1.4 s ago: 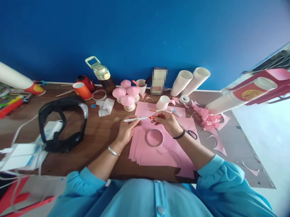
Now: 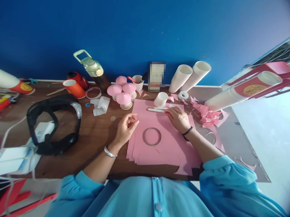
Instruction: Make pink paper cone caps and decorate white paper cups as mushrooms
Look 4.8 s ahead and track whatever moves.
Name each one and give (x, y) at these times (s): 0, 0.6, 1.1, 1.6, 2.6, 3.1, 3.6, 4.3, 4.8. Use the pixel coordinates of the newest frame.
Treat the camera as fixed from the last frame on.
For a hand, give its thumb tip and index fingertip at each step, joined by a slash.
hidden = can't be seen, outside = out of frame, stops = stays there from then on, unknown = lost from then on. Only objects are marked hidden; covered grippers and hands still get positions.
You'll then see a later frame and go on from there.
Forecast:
thin white tape roll: (152, 137) (152, 137) (157, 130) (136, 126) (109, 122) (112, 125) stops
pink paper sheet with traced circle and cutouts: (162, 142) (162, 142) (162, 142) (162, 142) (162, 142) (162, 142) (162, 142) (162, 130) (177, 136)
left hand: (138, 122)/(136, 116) (139, 123)/(139, 119) (139, 122)/(139, 121) (133, 125)/(132, 124) (104, 119)/(103, 117) (140, 141)/(142, 139) (140, 129)/(144, 122) (142, 117)/(142, 113) (163, 148)/(161, 125)
right hand: (167, 112)/(165, 113) (162, 130)/(160, 130) (165, 137)/(162, 139) (162, 136)/(158, 133) (188, 138)/(184, 133) (186, 139)/(183, 133) (189, 134)/(183, 130) (193, 136)/(188, 129) (188, 139)/(182, 130)

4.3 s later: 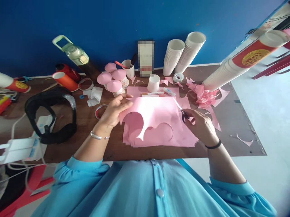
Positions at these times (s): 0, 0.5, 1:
pink paper sheet with traced circle and cutouts: (153, 113) (171, 119) (164, 119)
left hand: (131, 101)/(132, 98) (153, 129)/(152, 109) (157, 118)/(154, 109)
right hand: (187, 118)/(182, 112) (182, 120)/(176, 112) (181, 123)/(173, 114)

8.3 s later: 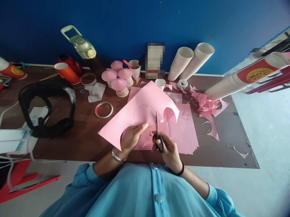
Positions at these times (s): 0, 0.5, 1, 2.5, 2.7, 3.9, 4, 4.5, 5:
left hand: (146, 124)/(146, 132) (147, 122)/(146, 132) (146, 121)/(146, 133) (143, 121)/(143, 124) (142, 121)/(142, 122) (144, 122)/(144, 121) (145, 121)/(144, 122) (145, 122)/(143, 125) (144, 123)/(144, 127)

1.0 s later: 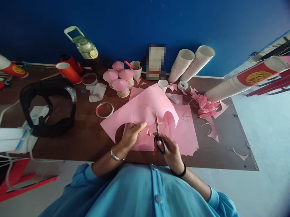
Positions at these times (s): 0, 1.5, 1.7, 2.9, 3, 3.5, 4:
left hand: (147, 122)/(147, 134) (144, 121)/(144, 124) (143, 122)/(142, 123) (144, 122)/(144, 122) (145, 122)/(144, 122) (145, 122)/(144, 125) (145, 123)/(144, 127)

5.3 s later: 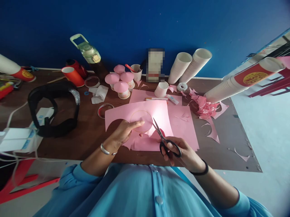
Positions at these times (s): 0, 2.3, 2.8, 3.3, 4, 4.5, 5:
pink paper sheet with traced circle and cutouts: (142, 120) hidden (149, 123) stops
right hand: (166, 143)/(156, 143) (160, 141)/(156, 141) (162, 141)/(157, 141) stops

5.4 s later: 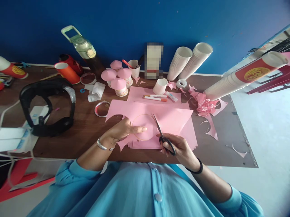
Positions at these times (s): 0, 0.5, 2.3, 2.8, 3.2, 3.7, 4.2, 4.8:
pink paper sheet with traced circle and cutouts: (149, 122) (148, 120) hidden (147, 120) (147, 120) (147, 120) (150, 115) (153, 111)
right hand: (163, 141)/(156, 140) (164, 142)/(156, 140) (164, 143)/(157, 140) (164, 143)/(157, 140) (165, 143)/(157, 140) (164, 144)/(158, 140) (165, 140)/(158, 139) (158, 138)/(153, 137)

